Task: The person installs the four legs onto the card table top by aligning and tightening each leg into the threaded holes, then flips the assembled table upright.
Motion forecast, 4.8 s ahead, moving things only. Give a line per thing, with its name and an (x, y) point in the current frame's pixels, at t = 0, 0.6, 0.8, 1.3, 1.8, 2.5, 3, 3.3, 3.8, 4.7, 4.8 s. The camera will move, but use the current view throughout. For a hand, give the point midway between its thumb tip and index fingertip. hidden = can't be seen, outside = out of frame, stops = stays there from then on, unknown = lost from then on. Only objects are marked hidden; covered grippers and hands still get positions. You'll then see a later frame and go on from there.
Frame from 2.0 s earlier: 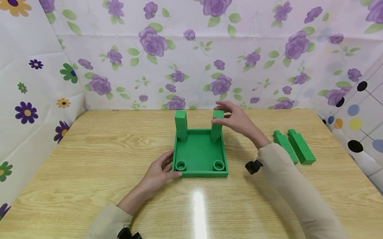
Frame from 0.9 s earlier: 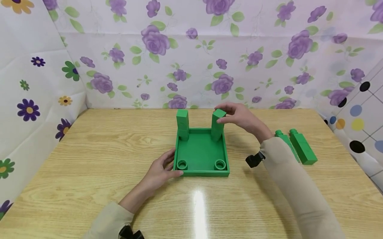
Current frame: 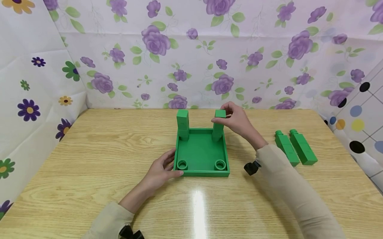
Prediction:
right hand: (213, 117) (217, 111) (218, 111) (216, 115) (215, 118) (213, 116) (218, 114) (217, 116) (216, 116) (220, 117) (226, 120)

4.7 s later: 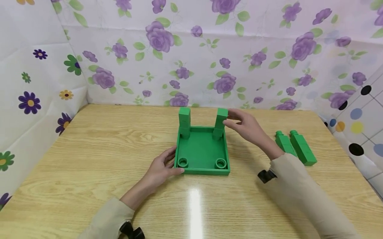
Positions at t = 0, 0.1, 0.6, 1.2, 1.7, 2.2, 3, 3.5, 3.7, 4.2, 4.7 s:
green table leg: (287, 145) (287, 145) (287, 145) (286, 146) (286, 146) (283, 147) (271, 132) (250, 131) (240, 130) (214, 134) (191, 144)
right hand: (222, 116) (228, 119) (262, 140) (285, 152) (286, 155) (282, 156) (274, 137) (254, 127) (243, 122) (209, 123) (182, 129)

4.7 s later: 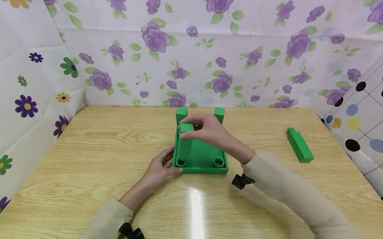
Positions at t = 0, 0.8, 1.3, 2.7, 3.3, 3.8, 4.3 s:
green table leg: (185, 143) (180, 151) stops
right hand: (179, 129) (172, 141) (176, 139) (172, 142) (175, 142) (175, 145) (175, 146)

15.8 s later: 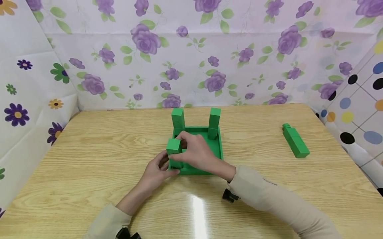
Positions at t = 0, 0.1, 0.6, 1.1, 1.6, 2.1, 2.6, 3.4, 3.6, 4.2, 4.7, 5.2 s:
green table leg: (296, 140) (296, 140) (296, 140) (296, 140) (296, 140) (296, 140) (296, 140) (293, 139) (291, 137) (269, 126) (255, 122) (238, 136)
right hand: (171, 151) (171, 151) (171, 151) (171, 151) (203, 142) (273, 131) (291, 140) (293, 147) (291, 143) (277, 131) (268, 123) (251, 123)

